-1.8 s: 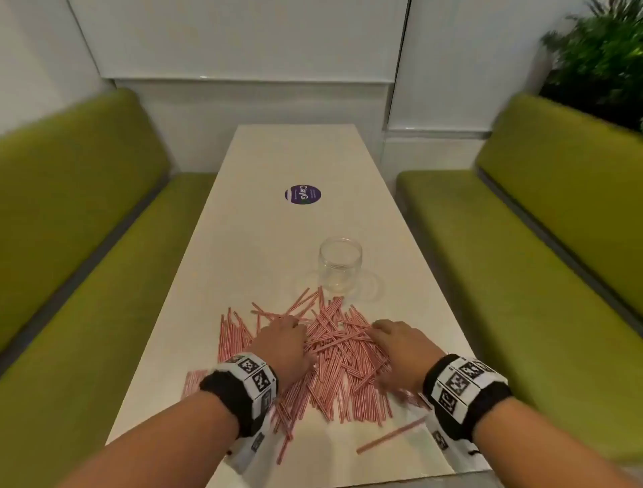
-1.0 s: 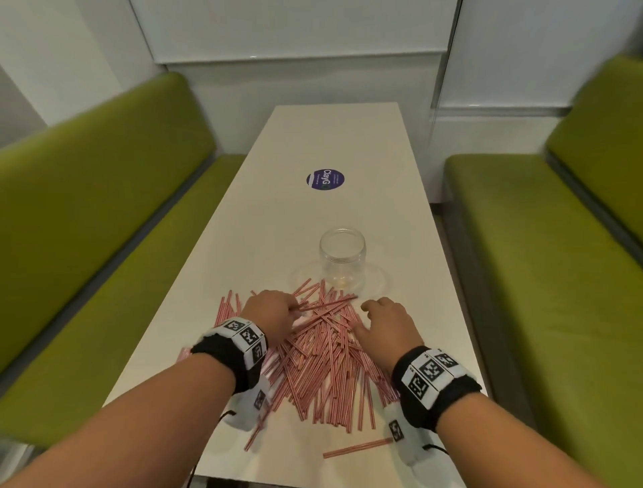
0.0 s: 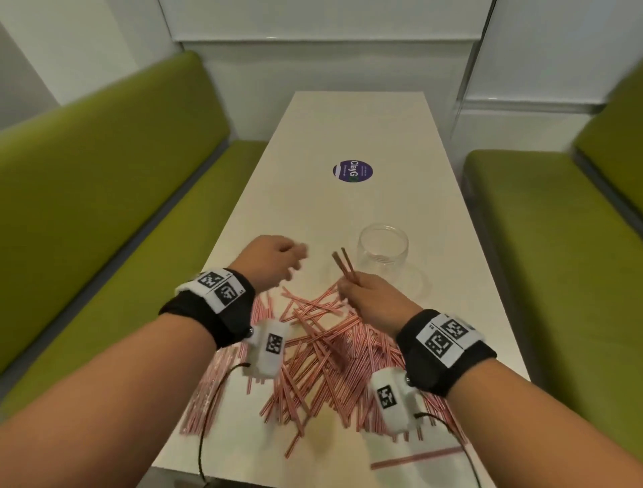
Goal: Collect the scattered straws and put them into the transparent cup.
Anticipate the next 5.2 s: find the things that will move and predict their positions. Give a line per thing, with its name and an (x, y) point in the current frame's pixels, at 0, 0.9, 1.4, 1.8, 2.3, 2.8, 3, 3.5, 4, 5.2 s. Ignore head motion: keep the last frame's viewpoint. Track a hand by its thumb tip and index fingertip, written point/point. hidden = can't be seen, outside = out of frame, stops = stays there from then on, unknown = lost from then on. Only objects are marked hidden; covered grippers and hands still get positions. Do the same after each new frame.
bunch of red striped straws: (354, 282) (340, 313) (338, 270) (379, 245) (411, 318) (406, 312) (408, 318) (407, 286) (443, 231) (425, 215)
small bunch of red striped straws: hidden hidden (250, 284) (290, 274) hidden hidden hidden (334, 296) (341, 263) (384, 236)
left hand: (306, 247)/(306, 262) (254, 311)/(253, 320) (245, 280)/(252, 287) (299, 262)/(301, 272) (344, 322)/(338, 326) (314, 308)/(311, 317) (312, 316)/(315, 319) (323, 307)/(334, 311) (356, 261)/(339, 281) (381, 243)/(415, 265)
right hand: (340, 280)/(336, 299) (336, 314)/(333, 315) (324, 273)/(320, 279) (361, 243)/(354, 251) (392, 335)/(413, 335) (401, 321)/(410, 325) (407, 325)/(411, 337) (402, 291)/(396, 301) (433, 216)/(432, 238) (403, 201)/(408, 234)

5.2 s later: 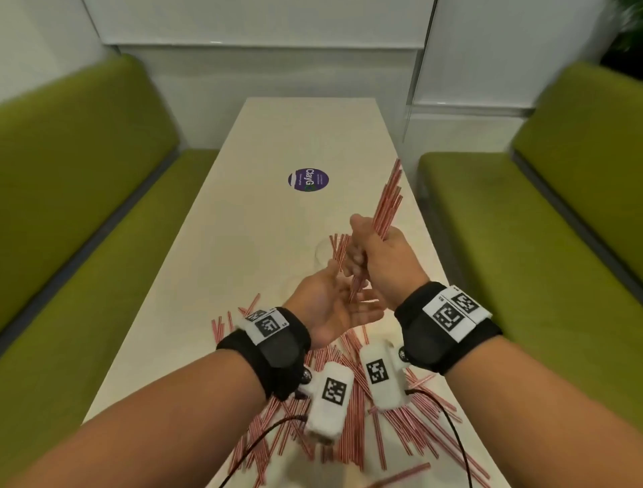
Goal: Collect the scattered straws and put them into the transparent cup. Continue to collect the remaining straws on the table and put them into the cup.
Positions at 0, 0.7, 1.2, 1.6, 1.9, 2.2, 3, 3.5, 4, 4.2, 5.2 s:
bunch of red striped straws: (379, 226) (390, 235) (346, 252) (342, 259) stops
single red striped straw: (400, 476) (400, 476) (400, 476) (400, 476) (400, 476) (400, 476) (416, 471) hidden hidden hidden hidden
left hand: (337, 258)/(372, 278) (345, 265)/(318, 230) (350, 283)/(329, 239) (352, 282)/(323, 234) (346, 282)/(316, 230) (328, 318)/(310, 292) (394, 470)/(385, 465) (356, 429)/(357, 418) (238, 330)/(220, 342) (272, 336)/(238, 354) (330, 385)/(298, 390)
right hand: (353, 216)/(360, 251) (376, 199)/(384, 226) (342, 207)/(338, 225) (334, 204)/(338, 202) (341, 201)/(353, 192) (376, 323)/(377, 301) (388, 394)/(384, 389) (389, 374)/(394, 380) (366, 344)/(393, 350) (334, 353)/(367, 352) (346, 377)/(364, 376)

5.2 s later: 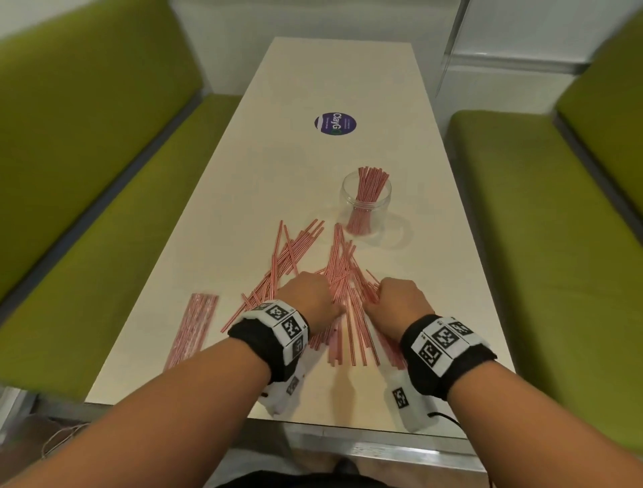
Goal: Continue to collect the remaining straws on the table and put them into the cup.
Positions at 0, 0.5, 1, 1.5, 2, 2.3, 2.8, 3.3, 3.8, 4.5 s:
bunch of red striped straws: hidden (393, 293) (397, 285) (409, 260) (405, 247) (389, 218) (416, 202) (430, 184) (424, 133) (420, 162)
small bunch of red striped straws: hidden hidden (307, 282) (307, 285) (300, 268) (330, 261) (323, 195) (367, 172) hidden hidden
left hand: (349, 305)/(319, 307) (328, 293)/(323, 300) (310, 279)/(307, 291) (314, 275)/(314, 288) (321, 258)/(322, 278) (348, 253)/(350, 273) (338, 179)/(330, 205) (382, 153)/(383, 166) (358, 191)/(382, 218) (351, 160)/(343, 179)
right hand: (364, 300)/(380, 302) (381, 286)/(388, 297) (389, 278)/(391, 283) (400, 245)/(394, 253) (393, 220)/(391, 236) (374, 187)/(360, 209) (411, 171)/(405, 195) (415, 160)/(423, 184) (407, 106)/(409, 145) (414, 121)/(419, 153)

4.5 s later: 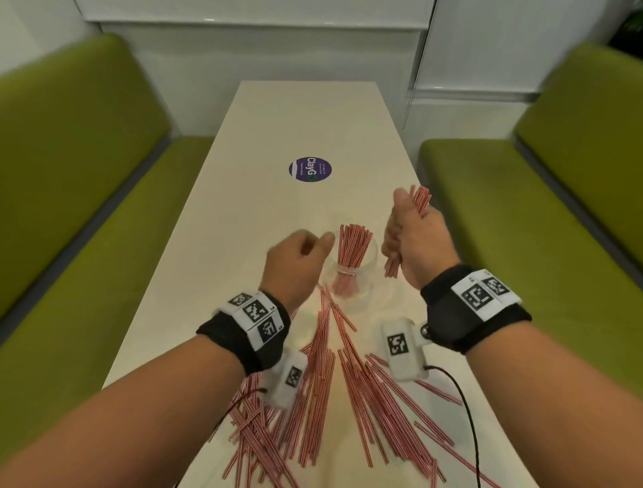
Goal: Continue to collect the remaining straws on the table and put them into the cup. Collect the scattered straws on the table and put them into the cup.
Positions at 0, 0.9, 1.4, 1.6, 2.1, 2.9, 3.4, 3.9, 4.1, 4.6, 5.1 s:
bunch of red striped straws: (407, 231) (356, 245) (353, 247) (353, 247) hidden hidden hidden hidden hidden hidden hidden
bunch of red striped straws: hidden hidden hidden hidden hidden hidden hidden hidden (396, 381) (396, 347) (390, 318)
small bunch of red striped straws: hidden hidden hidden hidden hidden hidden hidden hidden hidden (310, 373) (349, 364)
left hand: (333, 232)/(325, 249) (365, 281)/(344, 232) (363, 281)/(347, 234) (361, 280)/(325, 219) (439, 475)/(445, 460) outside (327, 353)/(308, 369) (328, 386)/(319, 402) (321, 378)/(315, 398) (318, 357)/(325, 367) (361, 350)/(366, 369)
right hand: (396, 190)/(406, 226) (367, 199)/(347, 211) (370, 192)/(354, 192) (374, 177)/(359, 184) (422, 328)/(419, 331) (428, 382)/(426, 368) (384, 402)/(403, 384) (397, 382)/(394, 382) (397, 382)/(395, 382) (387, 346)/(388, 362) (374, 297)/(367, 321)

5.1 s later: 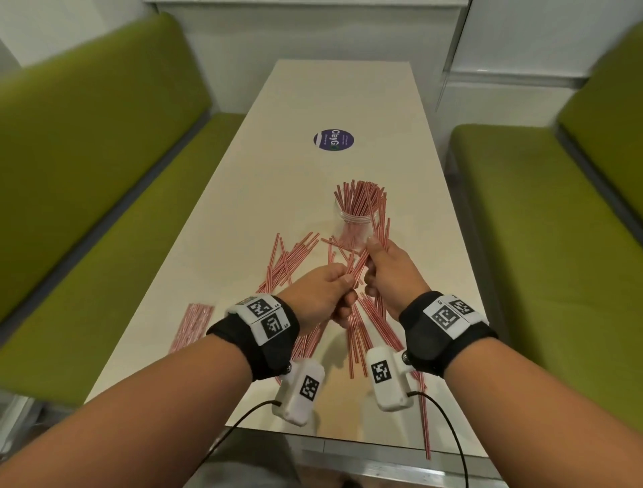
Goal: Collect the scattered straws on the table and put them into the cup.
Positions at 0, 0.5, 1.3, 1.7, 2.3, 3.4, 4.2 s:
bunch of red striped straws: (382, 252) (376, 252) (358, 269) (358, 299) (354, 288) (330, 294) (363, 269)
small bunch of red striped straws: (342, 284) (247, 251) (278, 287) (297, 374) (305, 388) (238, 229) (295, 303)
left hand: (353, 276)/(355, 288) (254, 253)/(254, 270) (295, 290)/(281, 297) (298, 381)/(312, 382) (297, 382)/(316, 379) (242, 226)/(250, 221) (314, 306)/(297, 305)
right hand: (369, 233)/(361, 253) (369, 251)/(358, 251) (353, 274)/(363, 295) (353, 302)/(369, 317) (349, 294)/(354, 301) (332, 295)/(330, 305) (362, 275)/(363, 279)

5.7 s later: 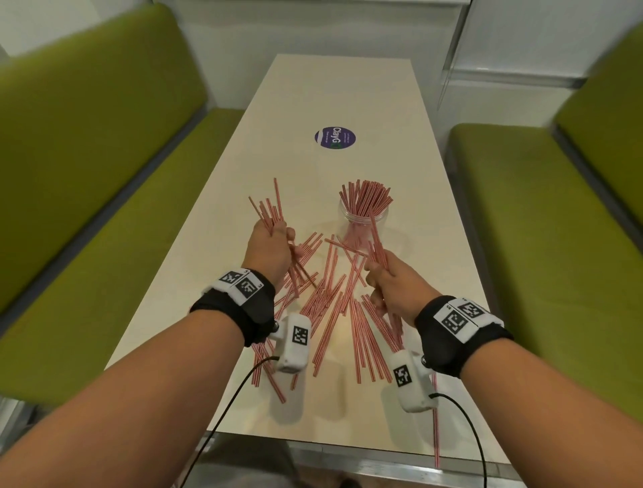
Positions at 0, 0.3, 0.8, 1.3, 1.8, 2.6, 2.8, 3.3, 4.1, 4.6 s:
bunch of red striped straws: (383, 264) (392, 252) (405, 121) (368, 176) (358, 190) hidden hidden hidden hidden hidden
small bunch of red striped straws: (279, 233) (284, 232) (293, 218) (292, 213) (290, 216) (313, 139) (349, 186) (337, 173) (365, 194) hidden
left hand: (279, 222)/(287, 223) (290, 218)/(294, 217) (308, 188)/(295, 218) (307, 186)/(294, 214) (304, 187)/(292, 215) (326, 109)/(323, 155) (376, 155)/(364, 197) (353, 130)/(343, 162) (363, 146)/(372, 146) (386, 192)/(388, 179)
right hand: (369, 260)/(362, 266) (371, 239)/(383, 257) (395, 104)/(399, 134) (362, 152)/(357, 157) (392, 118)/(372, 125) (367, 188)/(336, 210) (375, 205)/(333, 214) (391, 217)/(397, 225) (346, 218)/(368, 195) (349, 222)/(368, 198)

